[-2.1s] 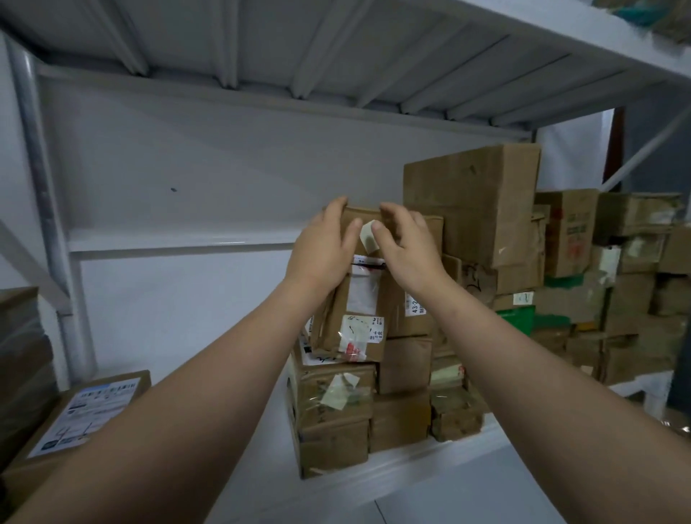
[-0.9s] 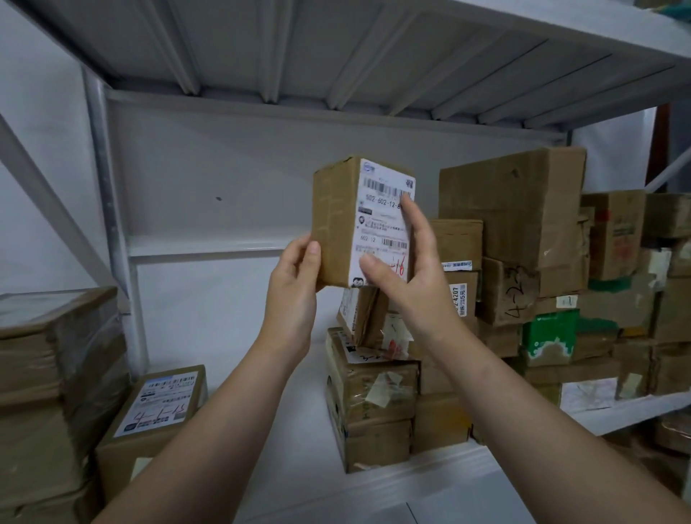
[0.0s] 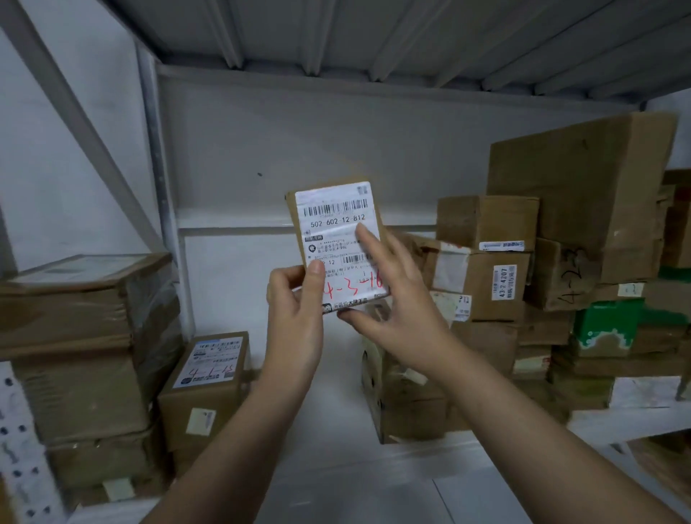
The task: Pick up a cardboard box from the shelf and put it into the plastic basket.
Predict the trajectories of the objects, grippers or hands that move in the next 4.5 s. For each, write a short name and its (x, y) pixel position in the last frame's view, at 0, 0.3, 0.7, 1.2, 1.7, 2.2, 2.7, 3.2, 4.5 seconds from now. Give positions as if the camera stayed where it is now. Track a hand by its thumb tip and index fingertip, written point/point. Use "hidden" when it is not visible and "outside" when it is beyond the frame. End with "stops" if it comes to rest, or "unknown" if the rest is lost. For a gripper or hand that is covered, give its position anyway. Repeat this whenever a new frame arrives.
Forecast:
small cardboard box with diamond sticker: (337, 246) (277, 313) (220, 347) (192, 340) (196, 349) stops
crumpled cardboard box with white tape: (434, 276) (434, 276) (434, 276) (434, 276) (434, 276) (427, 286) (387, 226) (371, 245) (331, 364)
left hand: (314, 259)/(316, 268) (258, 353)/(245, 322) (187, 408)/(191, 353) (207, 397)/(220, 364) (370, 333)/(381, 302) (426, 278)/(417, 243) (385, 300)/(410, 266) (349, 307)/(337, 266) (301, 443)/(300, 389)
right hand: (337, 311)/(358, 219) (262, 369)/(284, 306) (205, 366)/(228, 321) (250, 350)/(261, 302) (434, 315)/(433, 287) (453, 274)/(461, 240) (443, 252)/(436, 249) (400, 283)/(422, 238) (350, 436)/(366, 391)

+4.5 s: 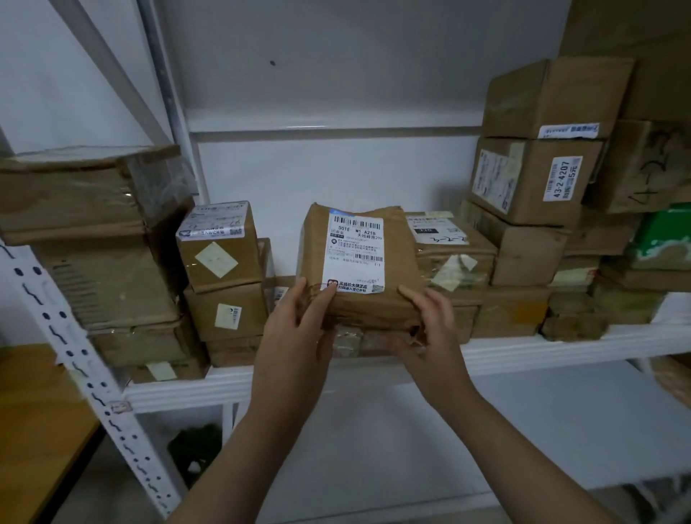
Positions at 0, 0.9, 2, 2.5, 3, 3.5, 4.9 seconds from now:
crumpled cardboard box with white tape: (360, 265) (322, 307) stops
taped cardboard box marked 3-2-2: (448, 251) (443, 255) (478, 244) (507, 277) (526, 293) outside outside
left hand: (330, 336)/(328, 285) (423, 261)/(402, 229) (461, 276)/(439, 239) (463, 301)/(448, 253) (476, 313)/(464, 267) outside/(648, 397) outside
right hand: (379, 330)/(398, 288) (464, 286)/(459, 264) (549, 246)/(530, 242) (580, 256)/(548, 246) (593, 274)/(576, 261) outside outside

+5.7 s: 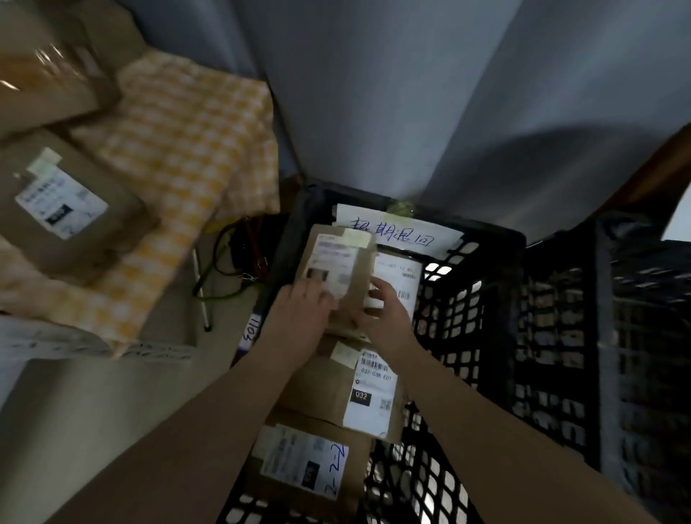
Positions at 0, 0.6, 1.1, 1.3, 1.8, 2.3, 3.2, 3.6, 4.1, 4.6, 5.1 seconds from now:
taped cardboard box marked 3-2-2: (337, 272) (334, 272) (300, 306) hidden hidden hidden hidden hidden hidden hidden hidden
left hand: (304, 335)/(314, 306) (317, 319)/(331, 284) (177, 306)/(183, 252) unknown
right hand: (350, 308)/(363, 277) (352, 312)/(366, 269) (315, 292)/(303, 253) outside unknown

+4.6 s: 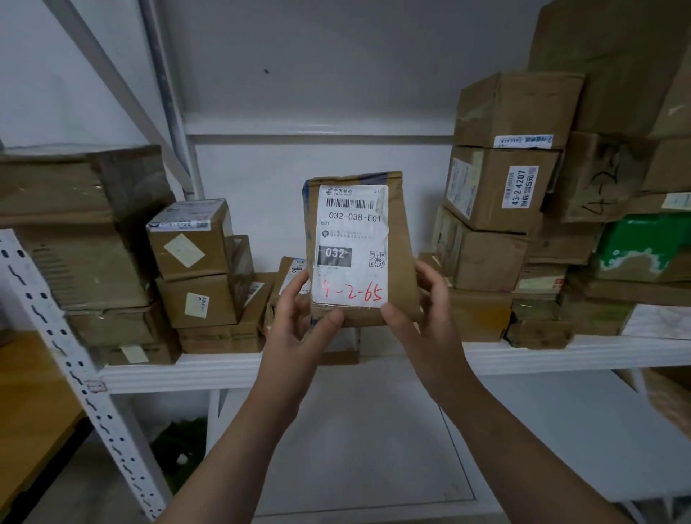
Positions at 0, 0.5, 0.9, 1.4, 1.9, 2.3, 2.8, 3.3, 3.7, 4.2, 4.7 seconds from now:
cardboard box marked 4-2-65 in red: (358, 248) (304, 261) (300, 257) (297, 256) (284, 247) stops
cardboard makeup box marked 2-1-5: (516, 110) (516, 110) (516, 110) (516, 110) (516, 110) (520, 122) (506, 107) (487, 43) (463, 97) (421, 136) (421, 164)
left hand: (342, 315)/(314, 268) (284, 283)/(279, 244) (287, 305)/(276, 254) (309, 282)/(293, 238) (459, 187)/(453, 140) (530, 112)/(523, 55) (501, 87)/(496, 73) (462, 87)/(438, 65) (499, 71)/(409, 44) (399, 109)/(366, 106) (379, 116)/(330, 71)
right hand: (382, 309)/(406, 260) (315, 281)/(331, 243) (304, 293)/(331, 248) (333, 265)/(351, 229) (501, 187)/(501, 162) (549, 161)/(561, 126) (513, 128)/(589, 62) (526, 66)/(550, 77) (472, 164)/(574, 39) (439, 186)/(452, 121) (449, 184)/(476, 151)

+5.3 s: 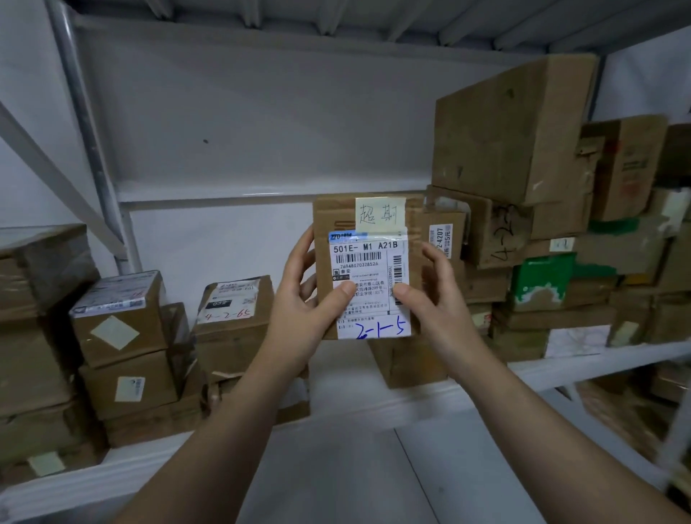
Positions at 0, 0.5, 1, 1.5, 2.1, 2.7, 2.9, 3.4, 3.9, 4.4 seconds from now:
cardboard makeup box marked 2-1-5: (367, 267) (467, 325) outside outside outside outside outside outside outside outside
left hand: (351, 284)/(319, 229) (438, 338)/(414, 282) outside outside outside outside outside outside outside outside
right hand: (390, 288)/(408, 250) (494, 355)/(511, 307) outside outside outside outside outside outside outside outside

